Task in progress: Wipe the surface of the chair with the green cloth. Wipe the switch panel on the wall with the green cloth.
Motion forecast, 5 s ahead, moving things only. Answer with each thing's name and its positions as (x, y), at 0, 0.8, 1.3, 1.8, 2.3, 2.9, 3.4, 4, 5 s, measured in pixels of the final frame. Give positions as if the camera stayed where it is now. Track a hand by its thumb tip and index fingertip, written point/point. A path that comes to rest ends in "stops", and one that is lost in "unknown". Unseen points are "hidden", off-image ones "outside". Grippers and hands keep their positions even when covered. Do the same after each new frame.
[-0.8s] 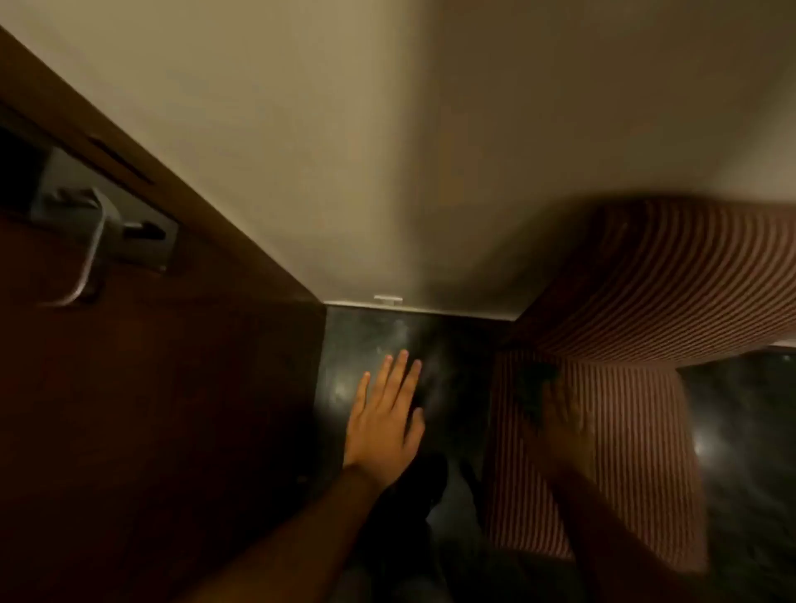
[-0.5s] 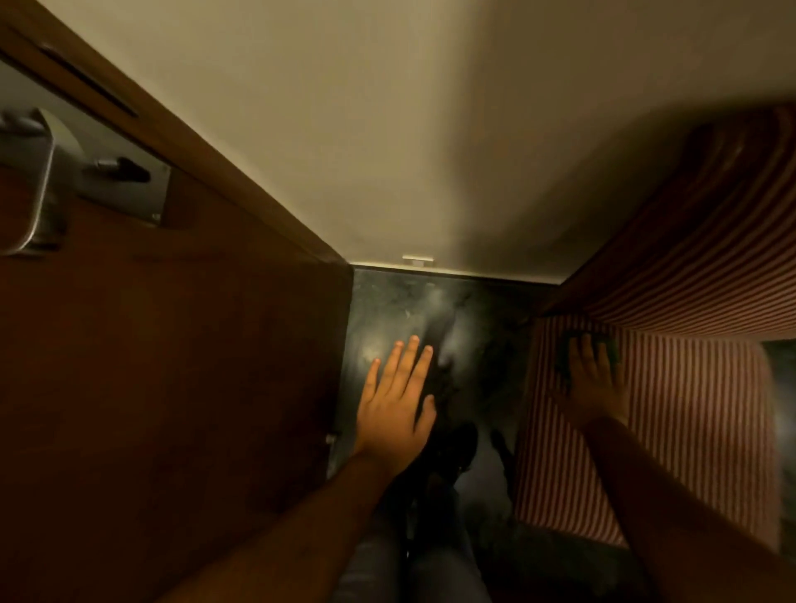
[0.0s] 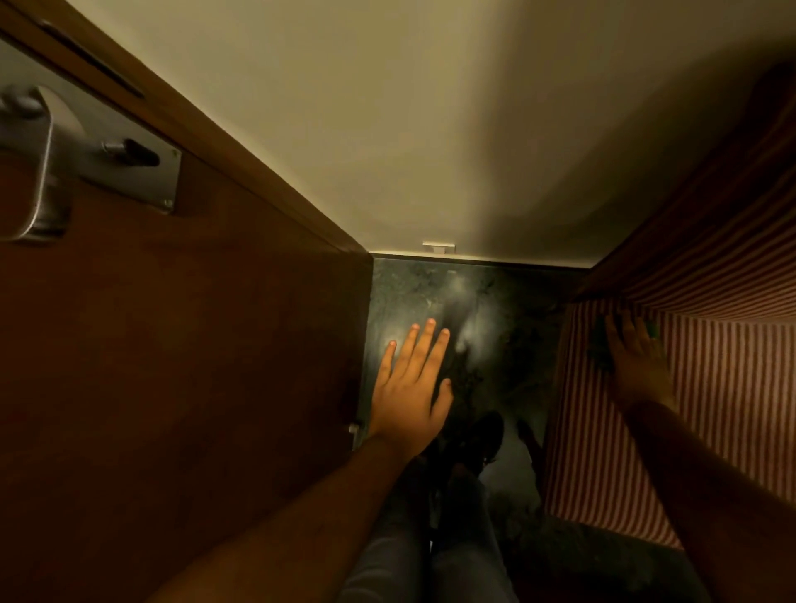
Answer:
green cloth: (621, 343) (610, 344) (601, 336) outside hidden hidden hidden hidden hidden
left hand: (443, 381)/(439, 330) (477, 359)/(475, 307) (490, 356)/(488, 297) (415, 38)/outside unknown
right hand: (614, 368)/(616, 320) (602, 375)/(606, 325) (609, 376)/(597, 318) (647, 128)/outside unknown

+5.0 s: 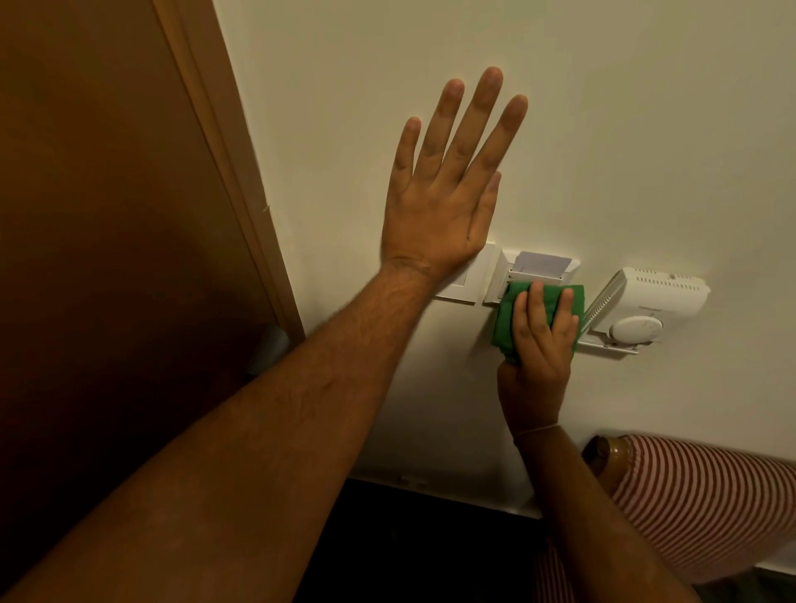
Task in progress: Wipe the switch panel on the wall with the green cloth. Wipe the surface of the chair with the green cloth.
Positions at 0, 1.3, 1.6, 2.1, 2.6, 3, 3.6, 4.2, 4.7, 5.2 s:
green cloth: (537, 318) (520, 318) (525, 312) (518, 309) (503, 312) (499, 315) (492, 319) (540, 346) (533, 463) (576, 592)
left hand: (483, 170)/(500, 98) (482, 169)/(496, 94) (482, 171)/(494, 92) (481, 170)/(495, 92) (480, 170)/(496, 92) (478, 171)/(496, 98) (474, 168)/(479, 93) (472, 182)/(473, 102) (464, 471)/(459, 422) (502, 556)/(496, 510)
right hand: (523, 332)/(531, 292) (505, 336)/(512, 294) (516, 332)/(522, 287) (503, 318)/(505, 283) (496, 321)/(491, 286) (487, 322)/(478, 288) (483, 331)/(473, 293) (526, 369)/(531, 320) (519, 490)/(516, 439) outside/(560, 580)

